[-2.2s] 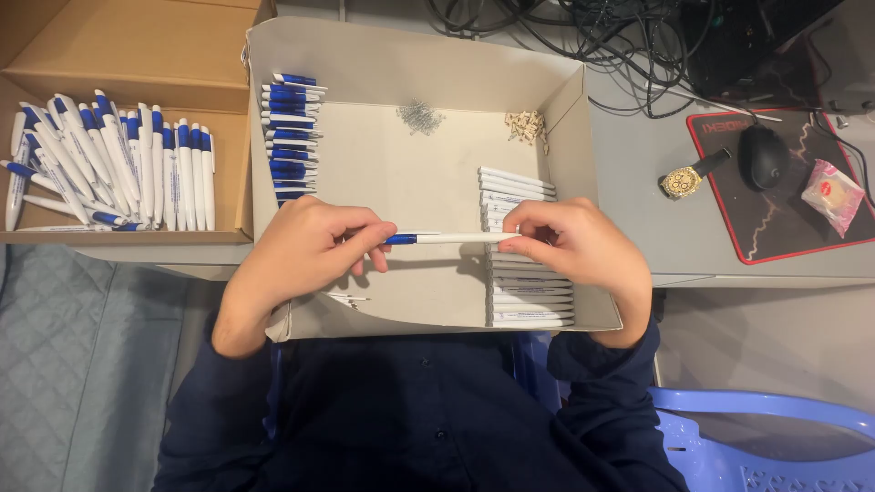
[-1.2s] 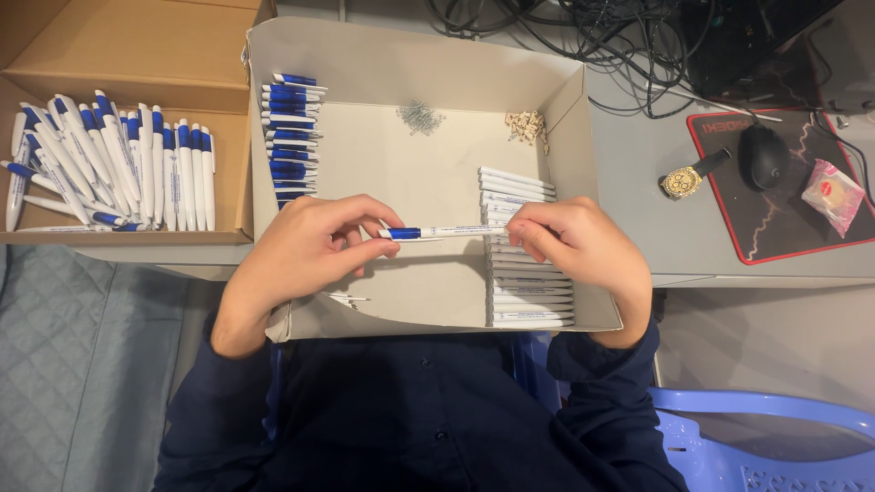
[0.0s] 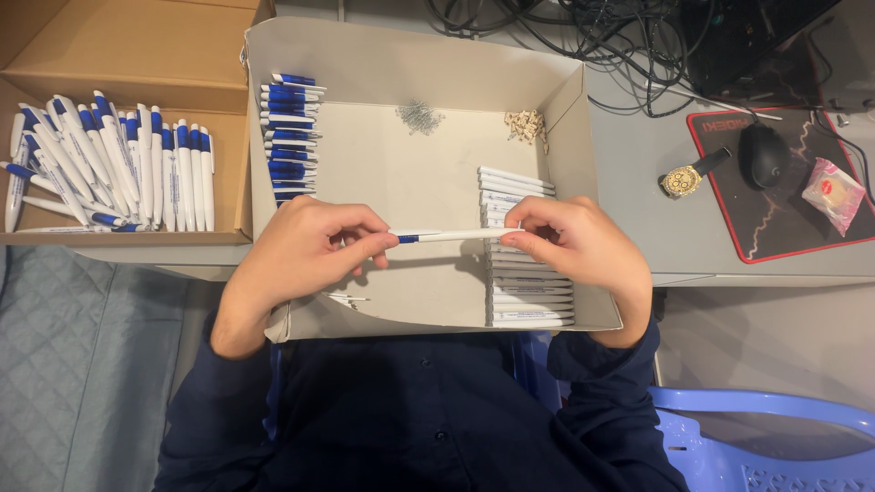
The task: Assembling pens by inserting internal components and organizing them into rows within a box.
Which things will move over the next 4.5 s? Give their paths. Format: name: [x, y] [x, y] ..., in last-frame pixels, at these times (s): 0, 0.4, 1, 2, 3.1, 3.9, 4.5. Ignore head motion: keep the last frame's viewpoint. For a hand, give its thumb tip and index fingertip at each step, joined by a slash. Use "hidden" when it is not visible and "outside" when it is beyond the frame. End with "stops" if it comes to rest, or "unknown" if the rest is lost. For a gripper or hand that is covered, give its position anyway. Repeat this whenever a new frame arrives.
left hand: [383, 241]/[388, 255] [383, 238]/[385, 259] [387, 230]/[379, 264] [385, 244]/[394, 236] [382, 237]/[383, 254] [384, 226]/[373, 263] [386, 231]/[389, 252]
right hand: [511, 234]/[511, 233] [512, 238]/[513, 233] [513, 239]/[512, 233] [516, 218]/[526, 248] [511, 235]/[512, 233] stops

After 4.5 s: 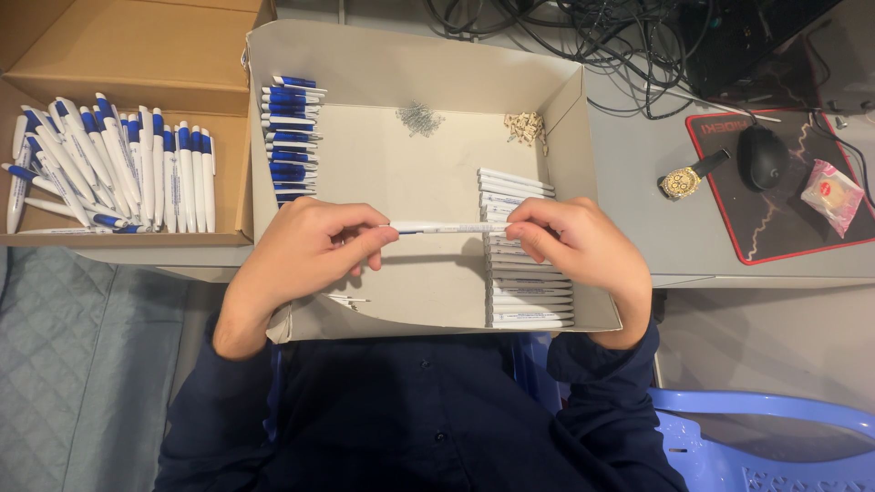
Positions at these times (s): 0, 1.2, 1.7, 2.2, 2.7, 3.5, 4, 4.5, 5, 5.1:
white pen barrel: [470, 227] [472, 229] [472, 231] [473, 236] [478, 221] [489, 202] [485, 208] stops
blue pen cap with white clip: [402, 228] [399, 228] [400, 231] [403, 238] [401, 224] [379, 193] [308, 142] [301, 84] hidden hidden
left hand: [386, 232]/[389, 253] [387, 238]/[404, 227] [384, 234]/[396, 245] [391, 229]/[386, 265] [378, 219]/[385, 251] [367, 201]/[385, 180] [290, 149]/[305, 127] [250, 81]/[267, 67] [256, 148]/[276, 167] [256, 162]/[275, 187]

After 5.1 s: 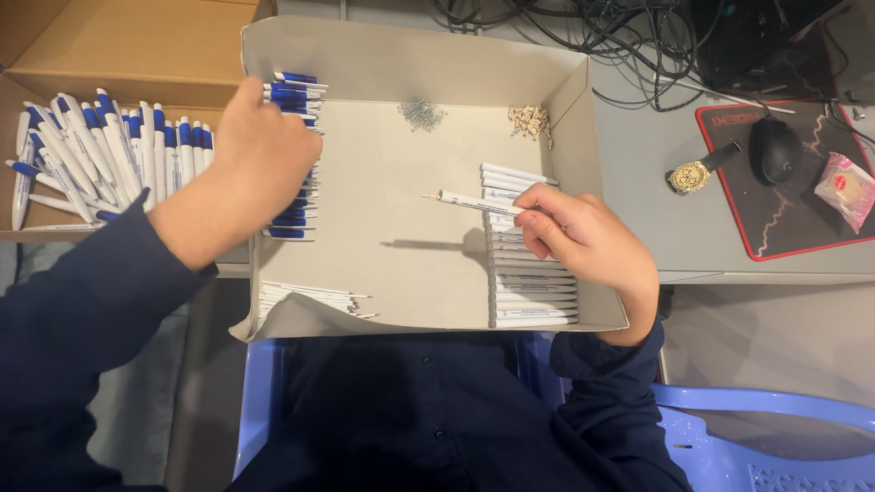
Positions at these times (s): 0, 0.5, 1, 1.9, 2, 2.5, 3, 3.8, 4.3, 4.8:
white pen barrel: [488, 206] [486, 208] [486, 209] [482, 210] [483, 209] [484, 206] [485, 207] [488, 200] [475, 103] [471, 90]
thin white ink refill: [431, 197] [429, 200] [429, 201] [430, 201] [430, 199] [425, 197] [386, 196] [360, 233] [350, 277] [326, 291]
left hand: [257, 155]/[277, 181] [272, 167]/[276, 187] [302, 158]/[316, 164] [427, 197]/[407, 204] [422, 195]/[406, 202] [378, 188]/[359, 195] [325, 183]/[314, 199] [307, 218]/[295, 232] [267, 241]/[280, 264] [270, 248]/[278, 274]
right hand: [527, 216]/[528, 229] [526, 216]/[527, 229] [525, 216]/[525, 232] [523, 218]/[524, 232] [525, 217]/[524, 233] [530, 212]/[526, 229] [530, 210]/[530, 232] [533, 205]/[529, 223] [514, 108]/[514, 131] [502, 84]/[504, 112]

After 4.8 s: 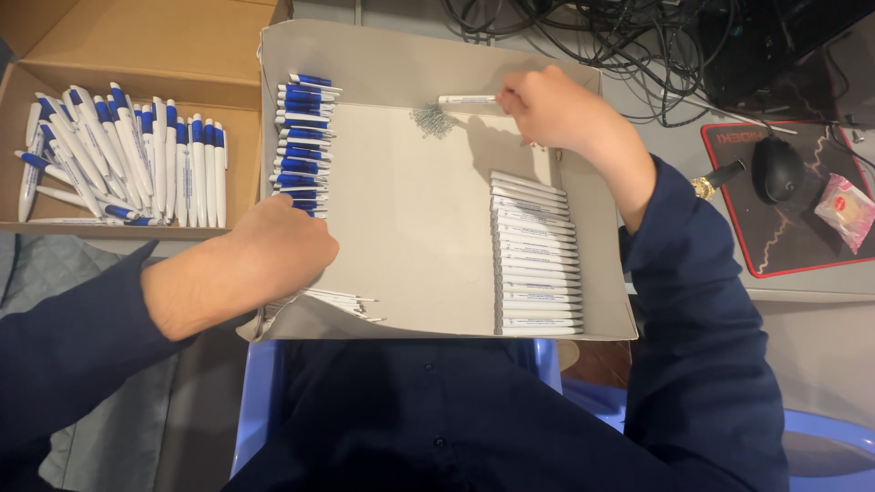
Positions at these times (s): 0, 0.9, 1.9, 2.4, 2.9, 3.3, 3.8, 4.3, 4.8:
white pen barrel: [484, 100] [511, 178] [527, 206] [521, 209] hidden hidden hidden hidden hidden
white pen with blue cap: [198, 169] [198, 169] hidden hidden hidden hidden hidden hidden [199, 52]
left hand: [278, 249]/[285, 275] [339, 225]/[337, 226] [492, 112]/[492, 115] [514, 113]/[525, 125] [521, 124]/[518, 143] [363, 106]/[344, 116] [237, 183]/[187, 191] [243, 191]/[221, 225] [209, 117]/[199, 134]
right hand: [515, 96]/[516, 123] [540, 175]/[538, 175] [566, 185]/[559, 197] [535, 204]/[536, 210] [537, 202]/[535, 205] [538, 202]/[530, 204] [528, 213]/[537, 225] [545, 241]/[531, 249] [545, 234]/[525, 244]

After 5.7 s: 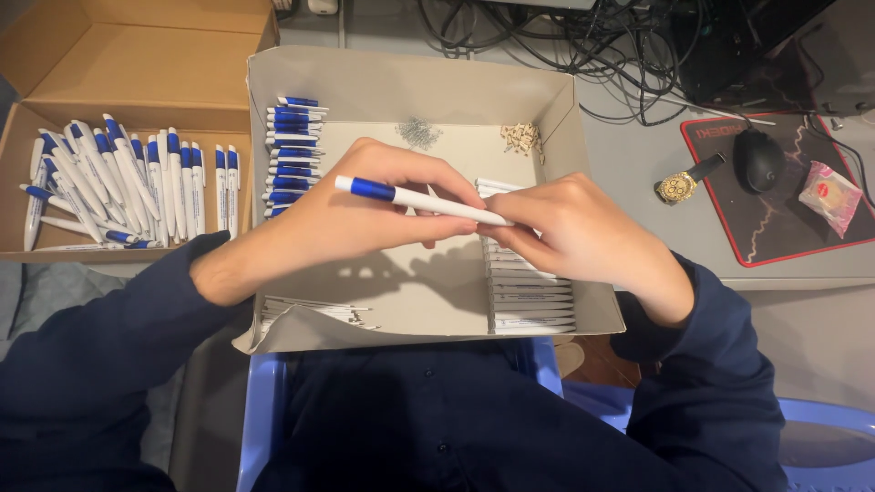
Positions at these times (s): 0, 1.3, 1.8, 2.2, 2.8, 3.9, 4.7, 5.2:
white pen with blue cap: [424, 202] [441, 252] [449, 238] stops
left hand: [472, 229]/[490, 215] [377, 266]/[396, 252] [387, 262]/[401, 239] [384, 244]/[398, 234] [379, 245]/[400, 241] [386, 245]/[405, 230] [391, 241]/[408, 231] [388, 245]/[403, 239]
right hand: [496, 221]/[501, 235] [497, 246]/[507, 265] [507, 226]/[517, 256] [502, 224]/[520, 254] [507, 226]/[511, 248] [507, 227]/[517, 252] stops

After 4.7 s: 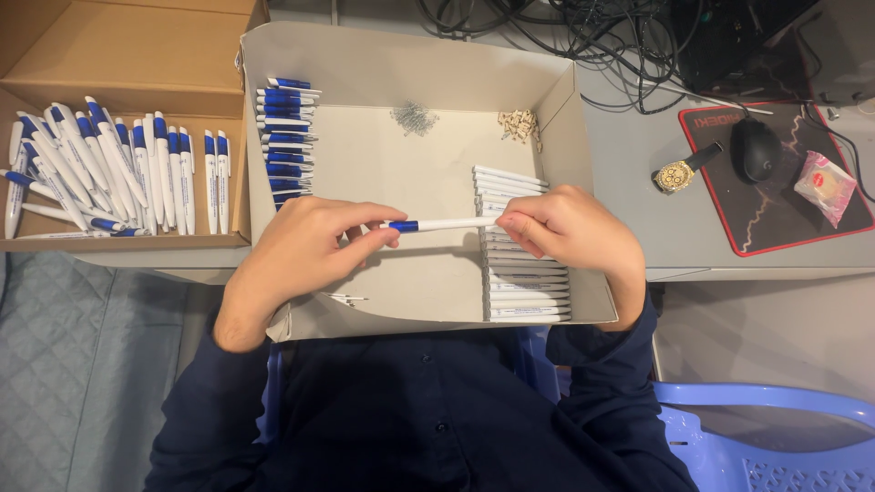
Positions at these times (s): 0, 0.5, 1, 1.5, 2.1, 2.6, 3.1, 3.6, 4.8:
left hand: [386, 231]/[404, 221] [383, 235]/[398, 230] [387, 235]/[399, 235] [388, 231]/[397, 243] [388, 224]/[387, 252] [388, 222]/[389, 252] [387, 232]/[403, 208] [388, 233]/[405, 224] [392, 225]/[401, 247]
right hand: [505, 214]/[522, 241] [505, 215]/[518, 241] [505, 219]/[508, 238] [503, 220]/[503, 236] [503, 226]/[501, 236] [503, 231]/[501, 233] [504, 212]/[511, 239] [504, 213]/[509, 237] [506, 223]/[494, 222]

